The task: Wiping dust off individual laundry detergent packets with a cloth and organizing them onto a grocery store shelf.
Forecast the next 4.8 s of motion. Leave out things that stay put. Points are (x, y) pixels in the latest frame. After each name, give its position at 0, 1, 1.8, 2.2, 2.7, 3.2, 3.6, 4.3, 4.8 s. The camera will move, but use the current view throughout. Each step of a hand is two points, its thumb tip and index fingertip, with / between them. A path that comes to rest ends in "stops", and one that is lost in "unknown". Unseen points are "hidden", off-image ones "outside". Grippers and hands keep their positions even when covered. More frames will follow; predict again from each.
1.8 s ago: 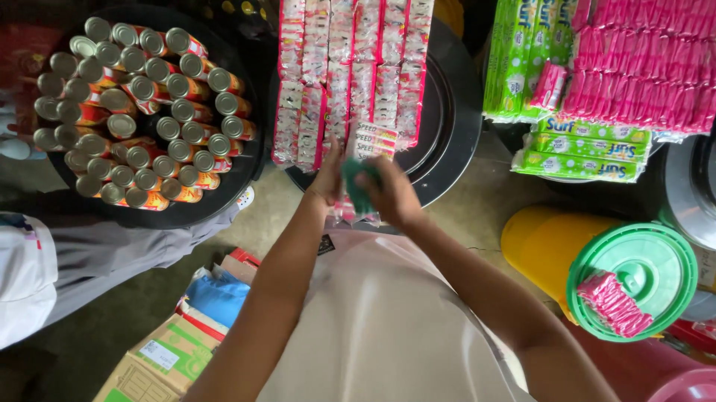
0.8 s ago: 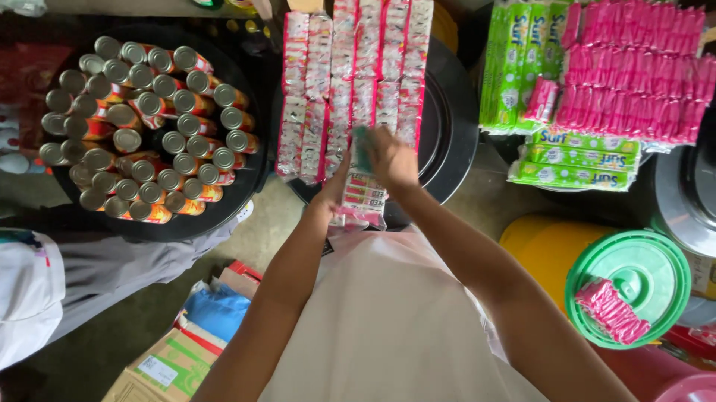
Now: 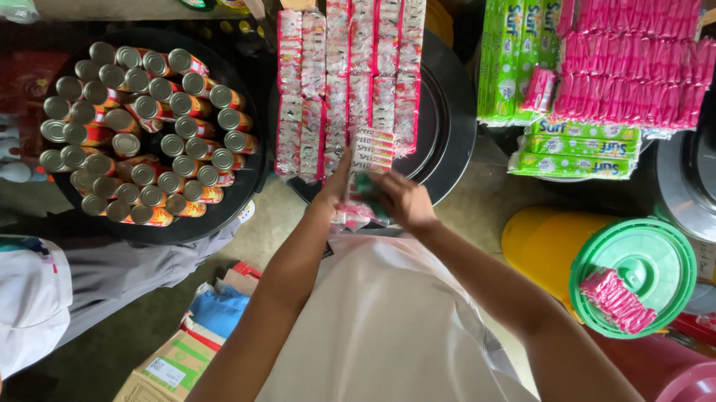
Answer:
green cloth: (370, 193) (353, 194) (359, 148) (340, 205) (351, 176) (387, 136) (426, 153) (378, 168) (375, 171)
pink Speed detergent pack: (366, 175) (350, 173) (354, 187) (354, 171) (354, 183) (362, 184) (370, 160) (385, 146) (387, 142)
left hand: (343, 147)/(377, 155) (332, 151)/(359, 160) (345, 160)/(362, 152) (340, 156)/(353, 148) (341, 157)/(353, 145) (350, 158)/(367, 151) (353, 135)/(375, 132) (362, 127)/(385, 130) (366, 123)/(388, 127)
right hand: (375, 193)/(374, 179) (354, 193)/(354, 175) (357, 146)/(362, 135) (344, 209)/(341, 192) (352, 173)/(356, 161) (385, 129)/(393, 124) (421, 149)/(429, 144) (388, 162)/(389, 147) (389, 171)/(387, 153)

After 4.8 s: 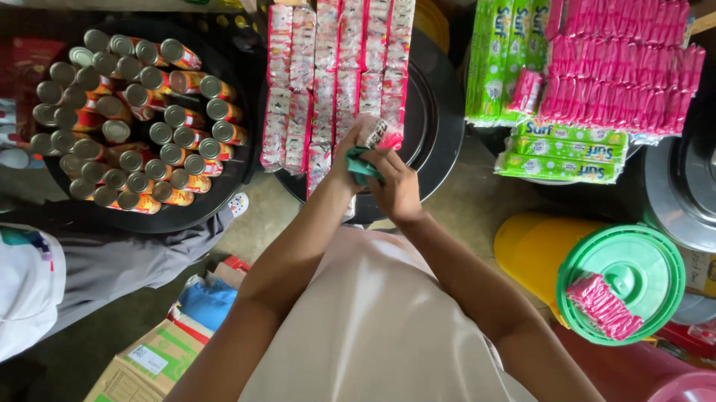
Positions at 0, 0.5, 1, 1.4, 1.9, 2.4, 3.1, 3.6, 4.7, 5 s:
green cloth: (360, 165) (468, 153) (419, 154) (340, 151) (355, 127) (394, 109) (402, 150) stops
pink Speed detergent pack: (378, 140) (379, 163) (352, 134) (342, 131) (335, 137) (348, 133) (333, 125) (331, 152) hidden hidden
left hand: (358, 120)/(379, 125) (387, 150)/(380, 135) (360, 150)/(338, 117) (353, 153)/(335, 117) (351, 153)/(336, 119) (358, 157)/(340, 118) (325, 123)/(325, 105) (319, 118)/(360, 114) unknown
right hand: (375, 167)/(373, 149) (471, 135)/(477, 137) (419, 144)/(425, 145) (343, 144)/(348, 125) (353, 129)/(354, 109) (393, 104)/(404, 105) (417, 175)/(434, 165) (428, 162)/(440, 138) unknown

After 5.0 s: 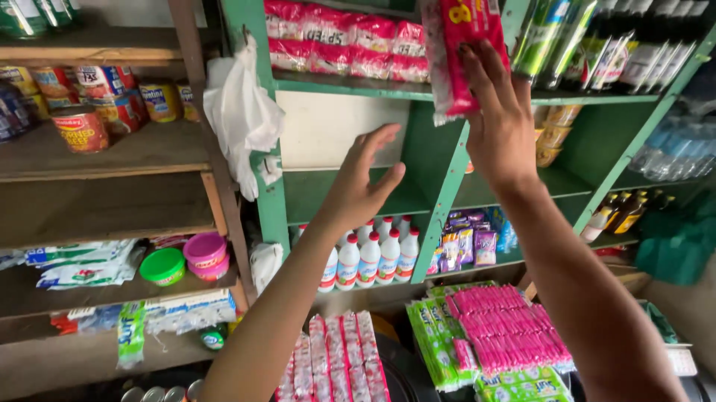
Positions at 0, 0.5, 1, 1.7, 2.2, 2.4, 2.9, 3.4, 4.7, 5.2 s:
pink Speed detergent pack: (464, 50) (448, 9) outside hidden hidden hidden hidden hidden hidden hidden
pink Speed detergent pack: outside outside outside outside outside outside outside outside (333, 386) outside
left hand: (402, 168)/(394, 127) (398, 101)/(384, 68) (407, 78)/(393, 47) (382, 190)/(382, 162) outside outside outside outside (313, 399)/outside outside
right hand: (484, 114)/(471, 53) (479, 24)/outside (484, 14)/outside (427, 311)/(422, 291) outside outside outside outside outside/(371, 399) outside

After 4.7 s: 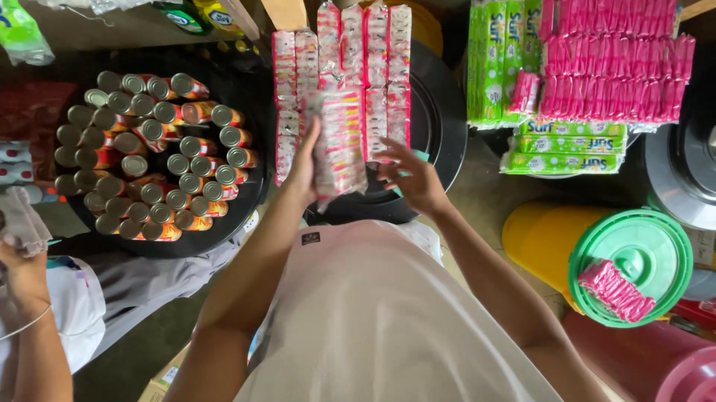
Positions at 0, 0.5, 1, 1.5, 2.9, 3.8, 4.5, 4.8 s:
green cloth: (416, 159) (406, 178) (446, 155) (409, 117) (373, 173) (421, 80) (414, 188) (466, 73)
pink Speed detergent pack: (339, 145) (311, 185) (322, 184) (405, 176) (391, 137) (412, 145) (418, 145) (440, 177)
left hand: (317, 135)/(346, 139) (279, 163)/(309, 153) (283, 158)/(321, 143) (358, 115)/(404, 122) (335, 95)/(389, 84) (354, 96)/(398, 88) (364, 95)/(413, 98) (385, 105)/(431, 112)
right hand: (384, 174)/(384, 147) (406, 170)/(433, 169) (440, 154)/(451, 143) (402, 134)/(403, 121) (371, 181)/(372, 167) (407, 103)/(414, 89) (410, 200)/(411, 185) (456, 72)/(465, 61)

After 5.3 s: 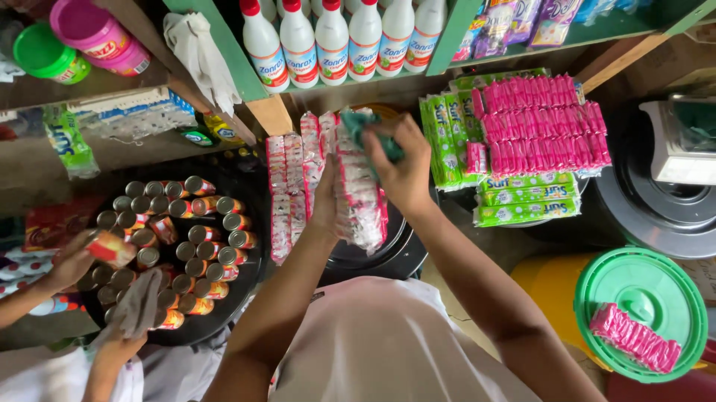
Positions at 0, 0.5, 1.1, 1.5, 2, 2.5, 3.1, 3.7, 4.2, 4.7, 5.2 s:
green cloth: (369, 132) (356, 140) (334, 156) (307, 211) (318, 209) (325, 181) (336, 206) (315, 196) (333, 162) stops
pink Speed detergent pack: (360, 188) (352, 178) (348, 183) (334, 164) (333, 164) (337, 179) (332, 180) (326, 182) (327, 162) (337, 156) (340, 151)
left hand: (327, 154)/(366, 151) (342, 156)/(364, 156) (302, 153)/(352, 138) (290, 150)/(343, 131) (292, 144)/(335, 145) (301, 157)/(346, 152) (306, 153)/(343, 145) (291, 153)/(346, 139) (309, 135)/(349, 121) (305, 140)/(353, 132) (307, 133)/(353, 127)
right hand: (365, 146)/(368, 136) (359, 157)/(364, 152) (340, 166)/(342, 159) (320, 219)/(319, 204) (331, 218)/(326, 205) (339, 198)/(338, 185) (338, 215)/(341, 200) (325, 211)/(328, 195) (346, 166)/(353, 166) (343, 173)/(348, 162) (341, 174)/(343, 161)

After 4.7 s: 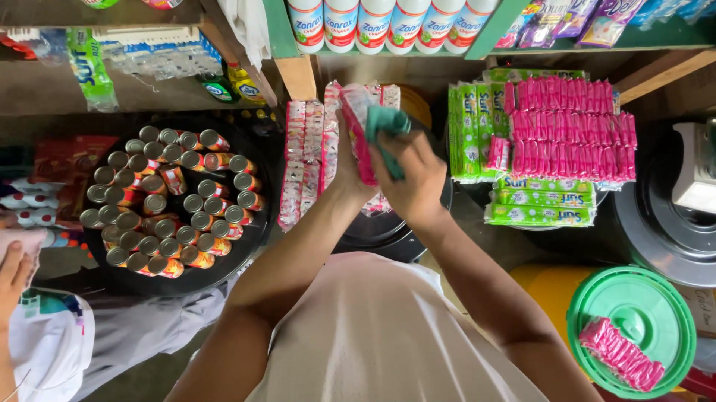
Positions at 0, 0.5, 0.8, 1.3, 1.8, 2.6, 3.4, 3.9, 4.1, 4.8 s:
green cloth: (387, 134) (383, 134) (400, 173) (412, 126) (438, 163) (414, 196) stops
pink Speed detergent pack: (362, 134) (368, 130) (362, 120) (377, 145) (379, 139) (369, 142) hidden hidden hidden hidden
left hand: (332, 112)/(383, 112) (336, 105)/(385, 107) (318, 98)/(367, 102) (398, 169)/(378, 114) (396, 168)/(373, 117) (354, 123)/(357, 121) unknown
right hand: (371, 153)/(380, 141) (369, 154)/(375, 140) (389, 179)/(400, 171) (420, 127)/(430, 123) (435, 145)/(441, 145) (420, 194)/(444, 160) unknown

